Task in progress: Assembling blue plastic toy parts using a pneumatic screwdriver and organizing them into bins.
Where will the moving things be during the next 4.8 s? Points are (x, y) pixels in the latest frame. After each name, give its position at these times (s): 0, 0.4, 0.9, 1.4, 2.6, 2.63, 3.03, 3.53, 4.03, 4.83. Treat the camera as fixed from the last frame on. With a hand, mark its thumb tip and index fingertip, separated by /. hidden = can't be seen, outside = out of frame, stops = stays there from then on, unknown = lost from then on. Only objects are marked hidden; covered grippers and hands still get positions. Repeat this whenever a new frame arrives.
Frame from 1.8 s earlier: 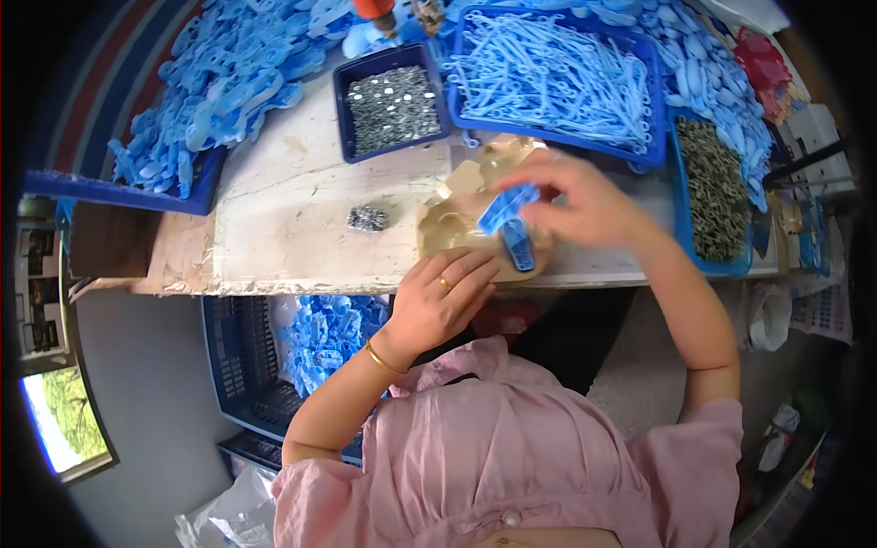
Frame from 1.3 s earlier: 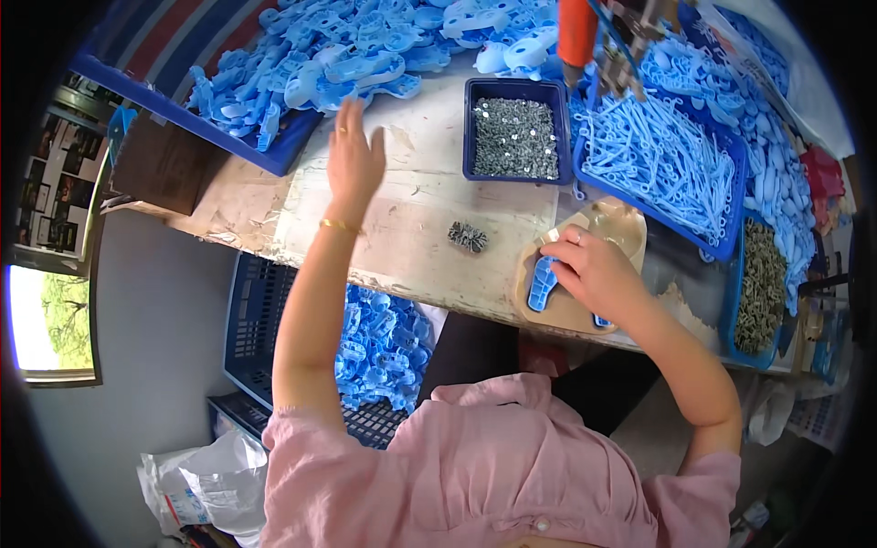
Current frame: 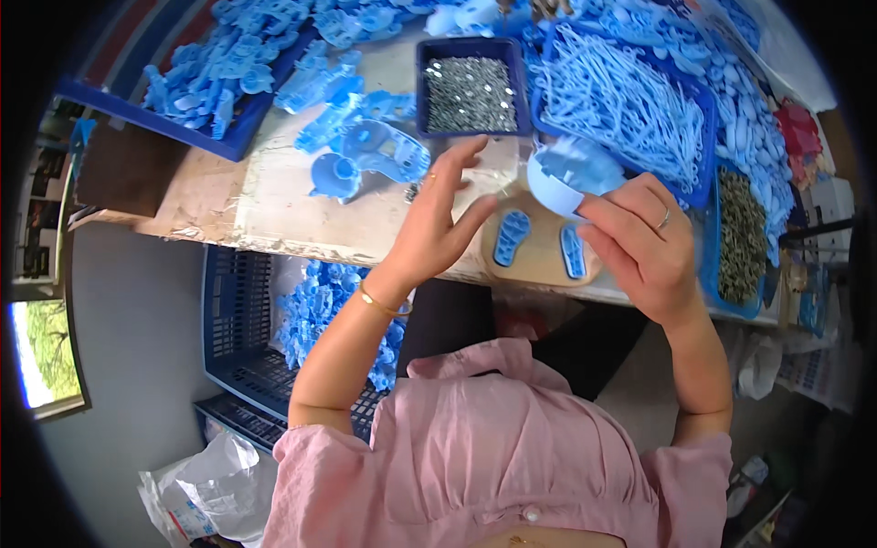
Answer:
blue animal-shaped toy body shell: (573, 175) (556, 208) (547, 211) (554, 215) stops
thin blue rod with ring end: hidden hidden hidden hidden (566, 237) (567, 237) (587, 237) (592, 255) (587, 269) (544, 220)
small olive-grey plastic piece: hidden hidden hidden hidden hidden hidden (755, 226) (605, 246) (608, 266) (576, 216)
left hand: (494, 208)/(490, 154) (509, 253)/(505, 187) (505, 251)/(501, 192) (513, 245)/(515, 193) (565, 218)/(574, 234) (566, 220)/(576, 235) (578, 240)/(586, 250) (592, 259)/(586, 254) (588, 272)/(580, 265) (525, 225)/(525, 195)
right hand: (581, 234)/(576, 211) (550, 259)/(530, 235) (546, 253)/(537, 236) (660, 132)/(660, 125) (756, 247)/(759, 237) (754, 248)/(757, 237) (761, 238)/(761, 224) (619, 246)/(609, 232) (618, 263)/(617, 254) (573, 221)/(581, 206)

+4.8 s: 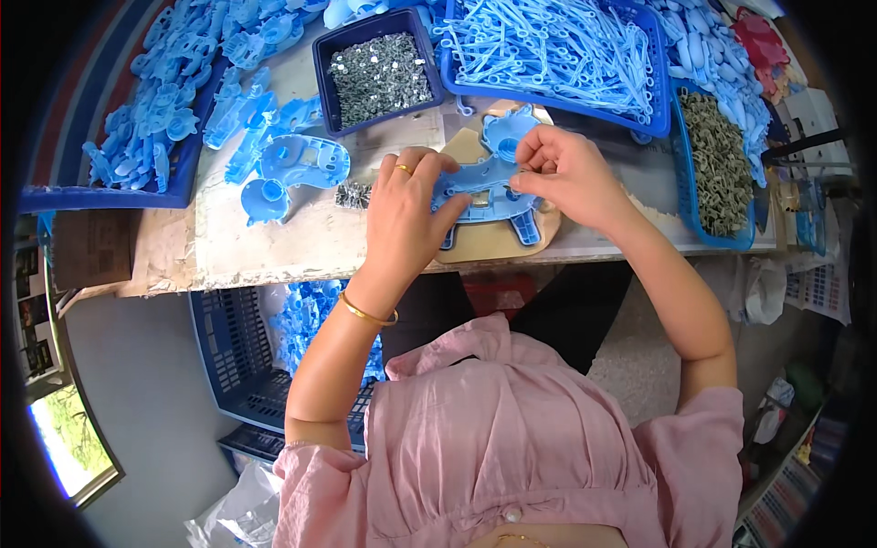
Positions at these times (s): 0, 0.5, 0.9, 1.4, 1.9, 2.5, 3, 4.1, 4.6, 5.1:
orange power screwdriver: outside outside outside outside outside outside (482, 0) (465, 60) (467, 49) outside
left hand: (461, 200)/(451, 168) (463, 200)/(455, 191) (454, 192)/(448, 178) (387, 109)/(374, 112) (376, 95)/(370, 97) (475, 148)/(458, 143) (476, 153)/(456, 148) (466, 219)/(441, 152) (468, 217)/(441, 152) (493, 239)/(493, 212)
right hand: (514, 183)/(519, 164) (520, 180)/(519, 169) (433, 151)/(418, 113) outside outside (380, 22)/outside (384, 22)/outside (392, 135)/(391, 106) (397, 116)/(400, 90) unknown

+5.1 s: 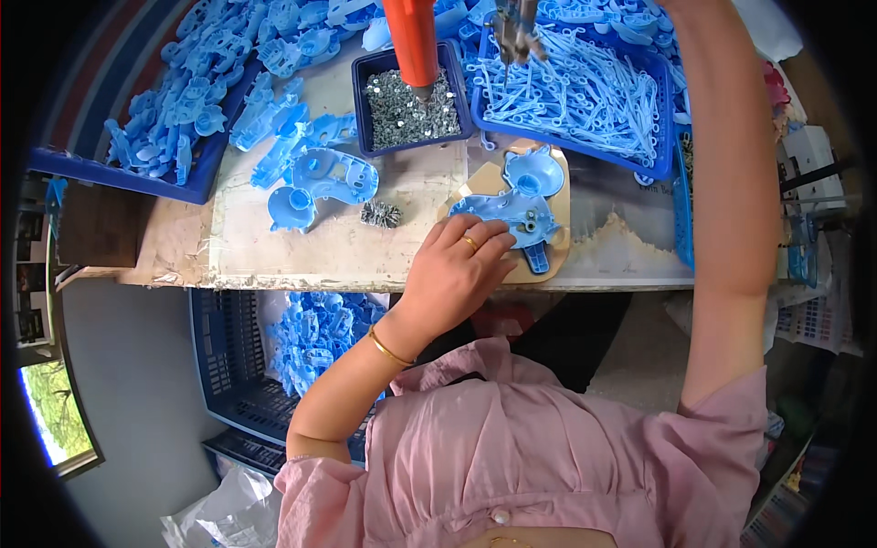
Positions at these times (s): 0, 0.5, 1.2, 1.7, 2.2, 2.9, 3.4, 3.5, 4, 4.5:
black and steel pneumatic screwdriver with blue hose: (517, 27) (589, 120) (606, 46) outside stops
blue animal-shaped toy body shell: (510, 212) (510, 212) (528, 203) (316, 370) hidden hidden hidden hidden hidden hidden
small blue toy leg: hidden hidden hidden hidden (609, 213) (504, 234) (482, 235) (478, 236) (494, 240) (459, 237)
left hand: (506, 264)/(509, 239) (516, 254)/(521, 237) (513, 254)/(517, 239) (273, 376)/(249, 329) (531, 284)/(562, 220) (487, 257)/(490, 228) (472, 258)/(472, 224) (468, 258)/(467, 224) (481, 265)/(480, 232) (445, 268)/(452, 235)

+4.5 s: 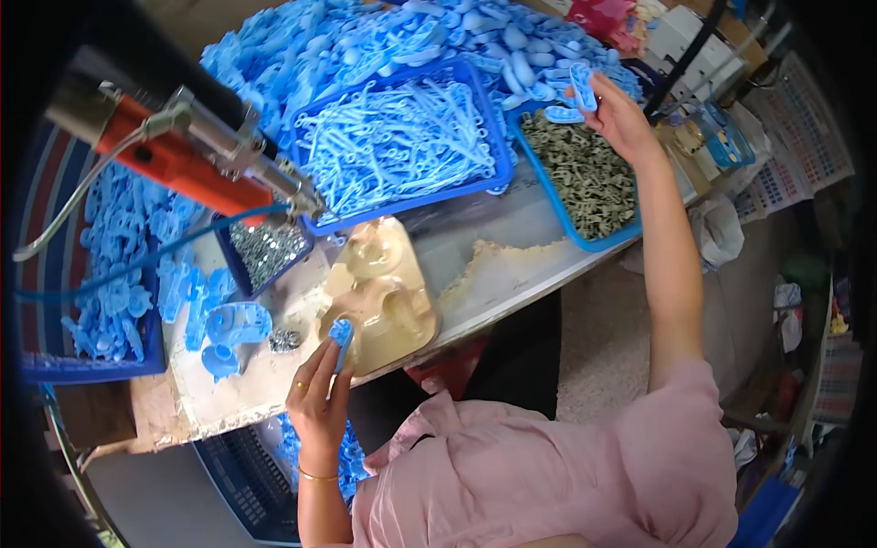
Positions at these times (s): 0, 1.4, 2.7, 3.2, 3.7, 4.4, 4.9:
blue animal-shaped toy body shell: (236, 329) (236, 329) (385, 299) (377, 292) (368, 298) stops
small blue toy leg: hidden (433, 270) hidden hidden hidden (414, 326) (414, 326)
left hand: (343, 369)/(331, 344) (362, 368)/(350, 345) (337, 358)/(296, 317) (360, 351)/(321, 308) (355, 352)/(319, 309) (363, 335)/(343, 303) (408, 333)/(409, 297)
right hand: (592, 81)/(576, 75) (461, 252)/(457, 238) (415, 340)/(375, 338) (394, 333)/(362, 321) (383, 324)/(365, 315) (423, 161)/(434, 157) (508, 188)/(509, 180)

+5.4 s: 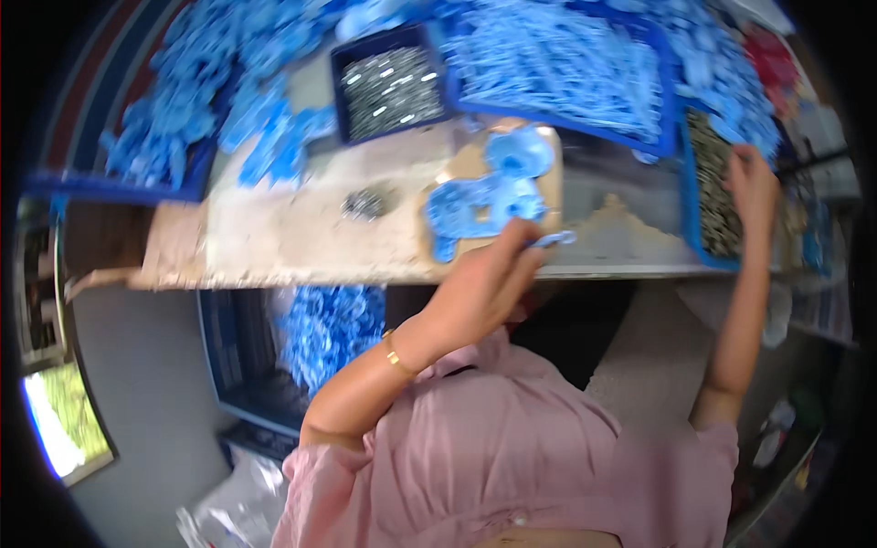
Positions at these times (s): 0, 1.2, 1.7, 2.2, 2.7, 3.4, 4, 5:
orange power screwdriver: (433, 3) (433, 3) (433, 3) (433, 3) (433, 3) (433, 3) (433, 3) (429, 40)
thin blue rod with ring end: (551, 240) (518, 261) (487, 255) (494, 237) (485, 205) (491, 206) (489, 206) (426, 213)
small olive-grey plastic piece: hidden hidden (509, 252) (506, 234) (524, 201) (522, 207) hidden (524, 203)
left hand: (542, 257)/(541, 243) (528, 266)/(509, 255) (498, 259)/(479, 252) (497, 251)/(487, 238) (474, 216)/(462, 180) (472, 214)/(465, 203) (472, 207)/(465, 200) (411, 111)/(406, 101)
right hand: (738, 157)/(739, 154) (550, 233)/(546, 225) (515, 235)/(512, 231) (516, 246)/(508, 228) (530, 199)/(533, 181) (531, 206)/(527, 194) (527, 199)/(523, 186) (341, 2)/outside

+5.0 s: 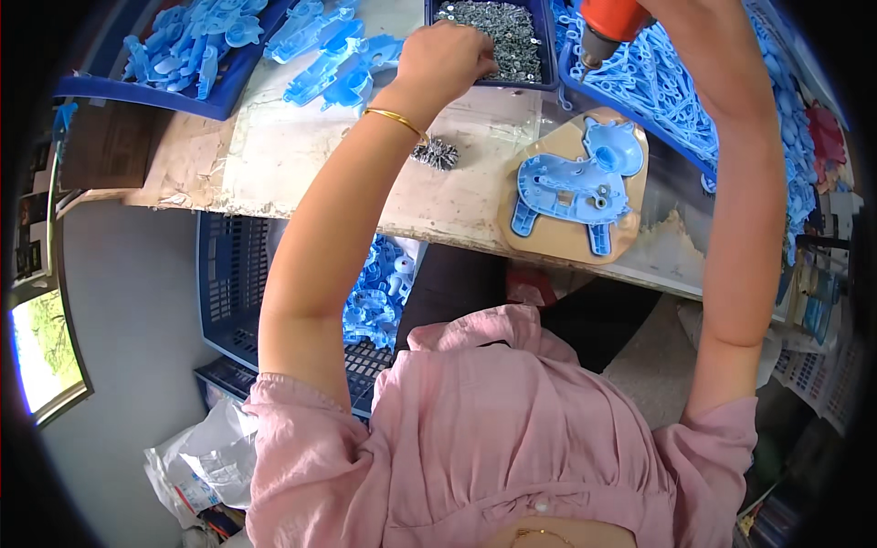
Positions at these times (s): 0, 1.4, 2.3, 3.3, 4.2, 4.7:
orange power screwdriver: (612, 18) (623, 74) (602, 77) outside stops
black and steel pneumatic screwdriver with blue hose: hidden hidden hidden (667, 32) (706, 76) (732, 115)
blue animal-shaped toy body shell: (577, 182) (577, 182) (577, 182) (577, 182) (597, 182) (528, 317)
small blue toy leg: (599, 238) (599, 238) (599, 238) (599, 238) (614, 249) (553, 381)
left hand: (489, 70)/(484, 59) (546, 216)/(543, 142) (541, 212)/(537, 142) (577, 240)/(593, 211) (579, 237)/(579, 229) (528, 365)/(525, 349)
right hand: outside (558, 104)/(554, 67) (536, 106)/(545, 86) unknown

